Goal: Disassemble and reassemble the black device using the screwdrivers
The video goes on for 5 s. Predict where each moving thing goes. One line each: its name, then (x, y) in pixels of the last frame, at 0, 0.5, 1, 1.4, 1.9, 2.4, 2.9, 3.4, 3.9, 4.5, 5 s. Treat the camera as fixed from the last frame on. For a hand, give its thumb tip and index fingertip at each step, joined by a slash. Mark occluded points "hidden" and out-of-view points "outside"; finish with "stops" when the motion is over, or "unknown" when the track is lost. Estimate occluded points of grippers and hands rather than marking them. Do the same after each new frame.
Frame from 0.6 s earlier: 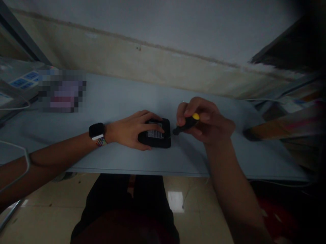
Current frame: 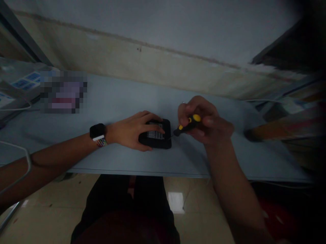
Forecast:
black and yellow screwdriver: (186, 126) (188, 128) (186, 131) (188, 129) (187, 124) (193, 106) (181, 112) (182, 111) (182, 111) (181, 111) (182, 108)
left hand: (151, 150)/(165, 133) (151, 150)/(165, 133) (151, 149)/(165, 133) (151, 150)/(165, 133) (151, 149)/(165, 133) (151, 150)/(165, 132) (150, 151)/(164, 119) (151, 152)/(167, 123) (150, 152)/(167, 122) (150, 149)/(170, 115) (152, 149)/(171, 113)
right hand: (207, 120)/(192, 115) (200, 127)/(198, 119) (207, 129)/(194, 126) (202, 127)/(198, 122) (196, 123)/(196, 113) (207, 85)/(203, 93) (184, 93)/(187, 101) (184, 90)/(186, 101) (185, 89)/(187, 101) (182, 92)/(185, 103) (185, 90)/(186, 100)

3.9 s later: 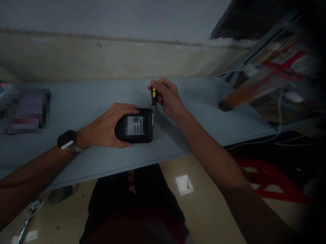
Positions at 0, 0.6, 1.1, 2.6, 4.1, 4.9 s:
black and yellow screwdriver: (154, 99) (153, 99) (153, 96) (146, 91) (131, 96) (127, 97)
left hand: (132, 146)/(140, 113) (133, 143)/(140, 105) (134, 142)/(136, 103) (138, 150)/(137, 115) (138, 150)/(139, 112) (138, 150)/(140, 112)
right hand: (149, 76)/(157, 88) (147, 80)/(155, 90) (149, 78)/(155, 88) (153, 74)/(155, 77) (128, 90)/(131, 85) (130, 86)/(122, 87)

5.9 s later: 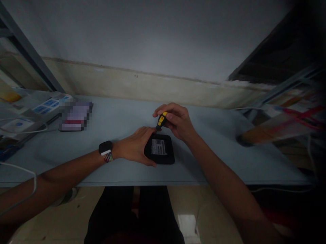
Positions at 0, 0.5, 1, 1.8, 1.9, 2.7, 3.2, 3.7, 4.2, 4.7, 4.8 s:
right hand: (163, 114)/(160, 114) (166, 110)/(162, 114) (161, 114)/(164, 115) (159, 114)/(166, 112) (161, 112)/(167, 112) (161, 114)/(166, 112) (168, 106)/(160, 114) (160, 112)/(160, 112) (158, 117)/(165, 111) (163, 113)/(156, 111) (163, 115)/(158, 110)

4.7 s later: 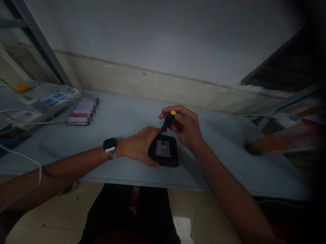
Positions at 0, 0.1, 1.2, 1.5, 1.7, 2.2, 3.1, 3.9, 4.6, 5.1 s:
black and yellow screwdriver: (168, 121) (169, 122) (171, 120) (172, 119) (174, 117) (180, 113) (169, 126) (167, 142) (167, 143) (163, 142)
tiny dark screw: hidden hidden hidden hidden hidden (158, 136) hidden hidden (135, 120) (135, 120)
left hand: (158, 169)/(167, 133) (158, 169)/(167, 133) (158, 170)/(168, 132) (158, 170)/(168, 132) (160, 166)/(167, 132) (158, 138)/(158, 135) (135, 118)/(135, 117) (142, 123)/(147, 121) (155, 147)/(162, 140) (157, 147)/(161, 139)
right hand: (172, 114)/(164, 111) (172, 116)/(166, 111) (174, 116)/(168, 108) (175, 115)/(171, 107) (179, 112)/(174, 106) (189, 103)/(181, 98) (174, 122)/(167, 115) (170, 144)/(166, 133) (175, 142)/(163, 141) (168, 143)/(163, 136)

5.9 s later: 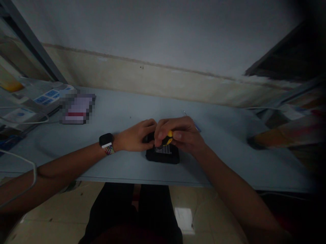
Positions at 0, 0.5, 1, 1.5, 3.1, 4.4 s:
right hand: (172, 136)/(161, 139) (166, 138)/(168, 129) (168, 146)/(164, 139) (170, 141)/(160, 140) (168, 145)/(156, 144) (170, 139)/(158, 142)

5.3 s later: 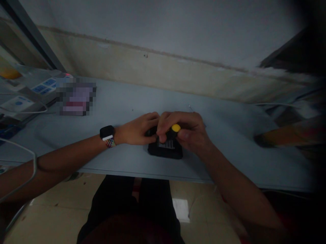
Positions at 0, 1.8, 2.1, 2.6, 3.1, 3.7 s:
black and yellow screwdriver: (170, 135) (168, 135) (168, 131) (172, 128) (170, 138) (167, 137)
right hand: (179, 137)/(162, 136) (164, 146)/(169, 127) (172, 136)/(163, 123) (177, 128)/(167, 118) (173, 144)/(163, 135) (169, 136)/(165, 137)

